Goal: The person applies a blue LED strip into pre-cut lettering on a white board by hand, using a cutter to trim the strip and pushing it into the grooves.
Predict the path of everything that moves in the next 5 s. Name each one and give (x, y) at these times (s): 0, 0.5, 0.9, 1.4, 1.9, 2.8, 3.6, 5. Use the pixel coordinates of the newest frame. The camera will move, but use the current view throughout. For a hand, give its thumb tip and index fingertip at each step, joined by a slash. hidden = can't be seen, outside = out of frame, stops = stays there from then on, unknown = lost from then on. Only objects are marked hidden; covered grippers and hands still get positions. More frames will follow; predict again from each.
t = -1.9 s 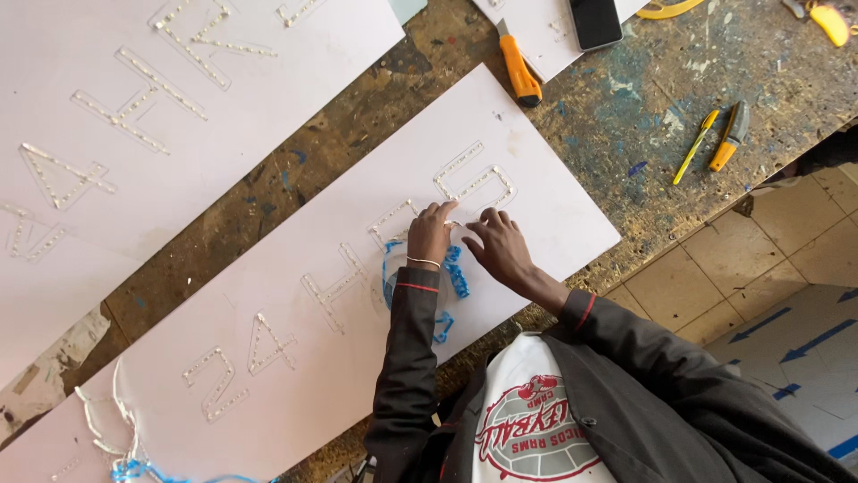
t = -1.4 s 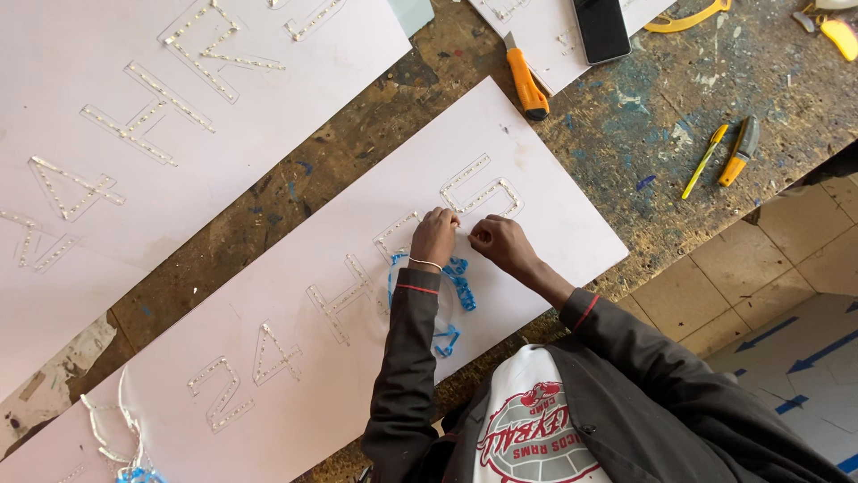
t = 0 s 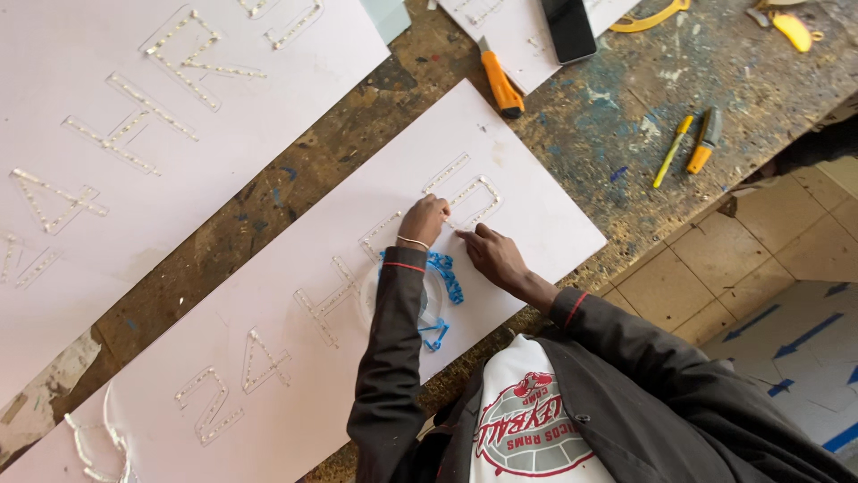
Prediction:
orange utility knife: (501, 81) (501, 81) (501, 81) (489, 103) (475, 178) (476, 190) (460, 270) (457, 277)
right hand: (466, 243)/(461, 235) (463, 254)/(455, 230) (523, 104)/(528, 92) (495, 89)/(480, 108) (482, 181)/(472, 180) (483, 191)/(468, 191) (441, 245)/(440, 258) (443, 252)/(452, 264)

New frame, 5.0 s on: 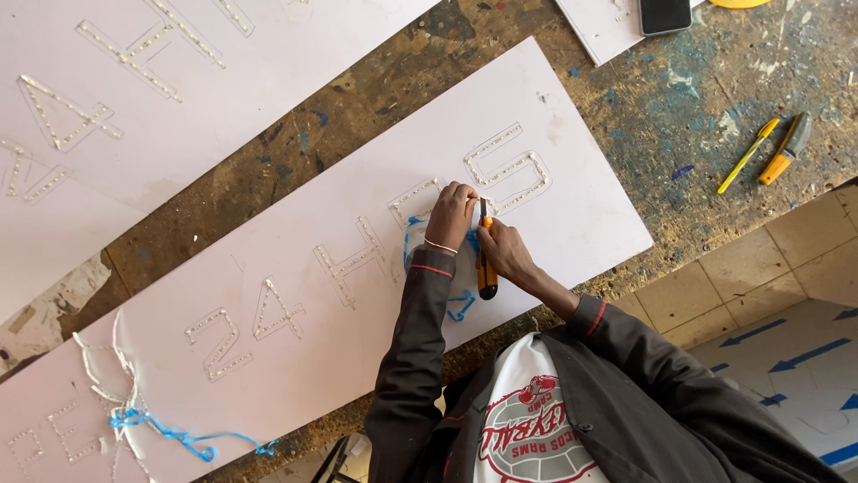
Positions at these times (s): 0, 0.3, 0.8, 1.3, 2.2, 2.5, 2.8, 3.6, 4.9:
orange utility knife: (487, 255) (488, 253) (493, 254) (496, 252) (494, 250) (494, 249) (491, 247) (595, 184) (595, 184)
left hand: (475, 201)/(474, 199) (477, 203)/(474, 202) (477, 203)/(474, 200) (475, 202)/(473, 199) (473, 202)/(473, 198) (472, 201)/(472, 197) (473, 199)/(471, 195) (432, 212)/(415, 191) (515, 232)/(498, 216)
right hand: (478, 227)/(484, 241) (477, 228)/(485, 242) (476, 228)/(489, 240) (478, 228)/(492, 239) (478, 228)/(491, 235) (477, 233)/(488, 233) (468, 220)/(485, 229) (485, 208)/(490, 198) (492, 202)/(496, 197)

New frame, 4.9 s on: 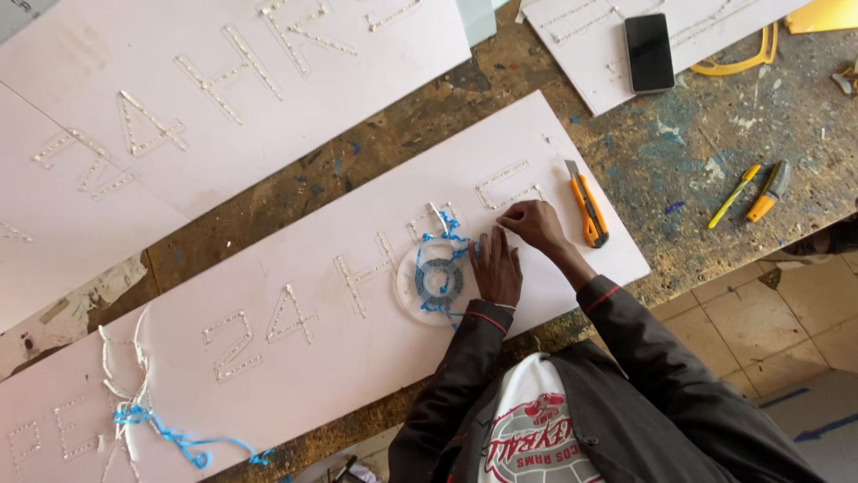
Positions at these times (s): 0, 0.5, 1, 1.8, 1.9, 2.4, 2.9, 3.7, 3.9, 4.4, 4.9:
white plastic LED strip reel: (437, 280) (437, 280) (437, 280) (458, 284) (457, 285) (390, 365) (382, 399) (335, 403) (325, 360) stops
long curly blue backing tape: (452, 237) (452, 237) (452, 237) (473, 289) (479, 287) (492, 294) (474, 316) (474, 316) (474, 316) (474, 316) (481, 270)
left hand: (516, 247)/(501, 232) (519, 251)/(504, 231) (547, 261)/(511, 231) (439, 311)/(410, 313) (451, 311)/(423, 308) (382, 407)/(395, 405) (382, 456)/(387, 441) (268, 451)/(288, 439) (275, 437)/(260, 431) (395, 376)/(403, 369) (401, 359)/(415, 363)
right hand: (496, 221)/(501, 218) (492, 222)/(503, 219) (501, 222)/(501, 217) (487, 276)/(498, 256) (486, 275)/(487, 265) (558, 231)/(548, 220) (448, 423)/(464, 427) (373, 448)/(369, 412) (380, 398)/(379, 398) (407, 375)/(411, 385) (460, 313)/(444, 316)

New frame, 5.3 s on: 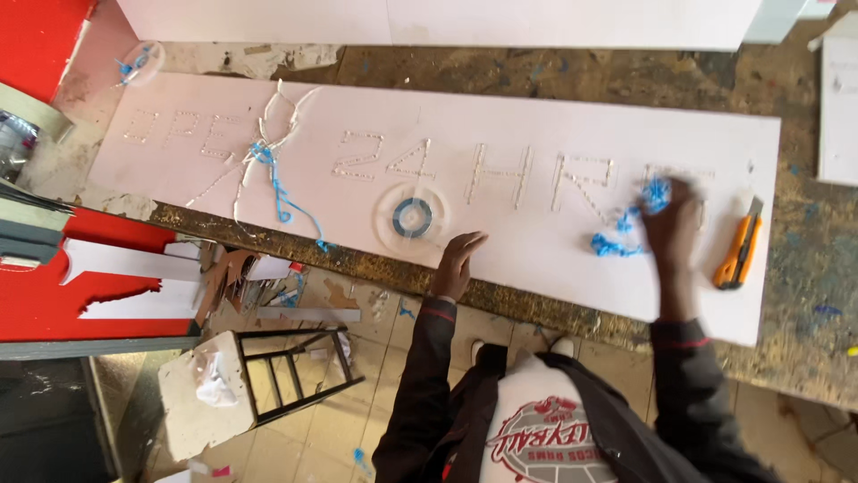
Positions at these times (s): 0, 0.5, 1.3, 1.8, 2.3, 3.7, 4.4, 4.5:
white plastic LED strip reel: (412, 217) (412, 217) (377, 242) (318, 215) (362, 145) (324, 125) stops
short tangled blue backing tape: (277, 190) (277, 190) (277, 190) (277, 190) (277, 190) (182, 116) (160, 104) (150, 104)
bunch of white LED strip offcuts: (267, 141) (267, 141) (267, 141) (267, 141) (273, 143) (221, 139) (209, 129) (224, 130)
left hand: (466, 253)/(487, 234) (430, 260)/(433, 256) (337, 268)/(351, 269) (262, 233)/(262, 237) (229, 175)/(222, 166) (172, 137)/(175, 139) (160, 123)/(163, 110) (183, 132)/(183, 110)
right hand: (642, 199)/(668, 176) (451, 262)/(452, 255) (404, 238)/(413, 239) (314, 190)/(319, 181) (368, 143)/(374, 149) (144, 116)/(143, 109) (146, 87)/(152, 87) (136, 89)/(143, 89)

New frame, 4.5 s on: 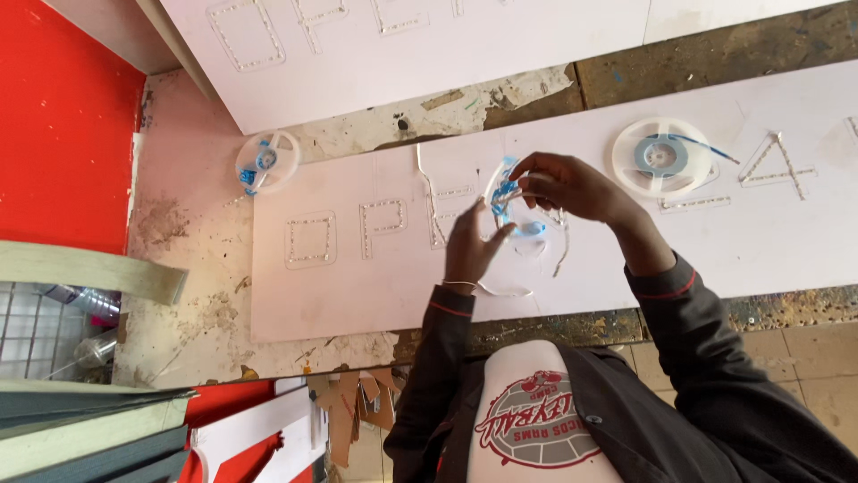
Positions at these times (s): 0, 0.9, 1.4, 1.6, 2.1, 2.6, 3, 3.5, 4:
short tangled blue backing tape: (508, 201) (455, 233) (472, 225) (490, 214) (617, 186) stops
bunch of white LED strip offcuts: (516, 208) (403, 210) (361, 219) (369, 219) (352, 213) (400, 228) (409, 234) (396, 217) (448, 232)
left hand: (515, 227)/(484, 199) (391, 207)/(404, 203) (337, 214)/(333, 213) (346, 211)/(343, 208) (345, 206)/(343, 203) (392, 213)/(389, 210) (387, 215)/(380, 210) (405, 216)/(395, 203) (444, 220)/(446, 215)
right hand: (521, 184)/(512, 182) (508, 222)/(510, 199) (526, 215)/(534, 237) (541, 200)/(537, 225) (618, 166)/(654, 140) (460, 217)/(472, 239) (474, 226)/(490, 244) (574, 155)/(561, 164) (475, 231)/(487, 228)

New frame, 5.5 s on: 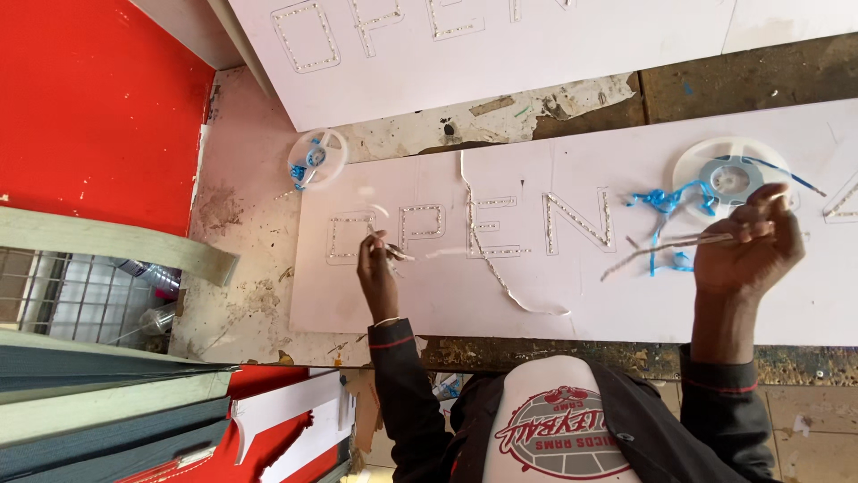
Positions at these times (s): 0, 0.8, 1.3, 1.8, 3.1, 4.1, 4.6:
bunch of white LED strip offcuts: (399, 250) (537, 270) (533, 266) (554, 269) outside outside outside
left hand: (378, 242)/(387, 234) (525, 247)/(540, 261) (519, 264)/(530, 268) (560, 278)/(559, 276) outside outside outside
right hand: (776, 203)/(779, 186) (536, 262)/(537, 256) (523, 281)/(541, 278) (548, 307)/(567, 288) outside outside outside

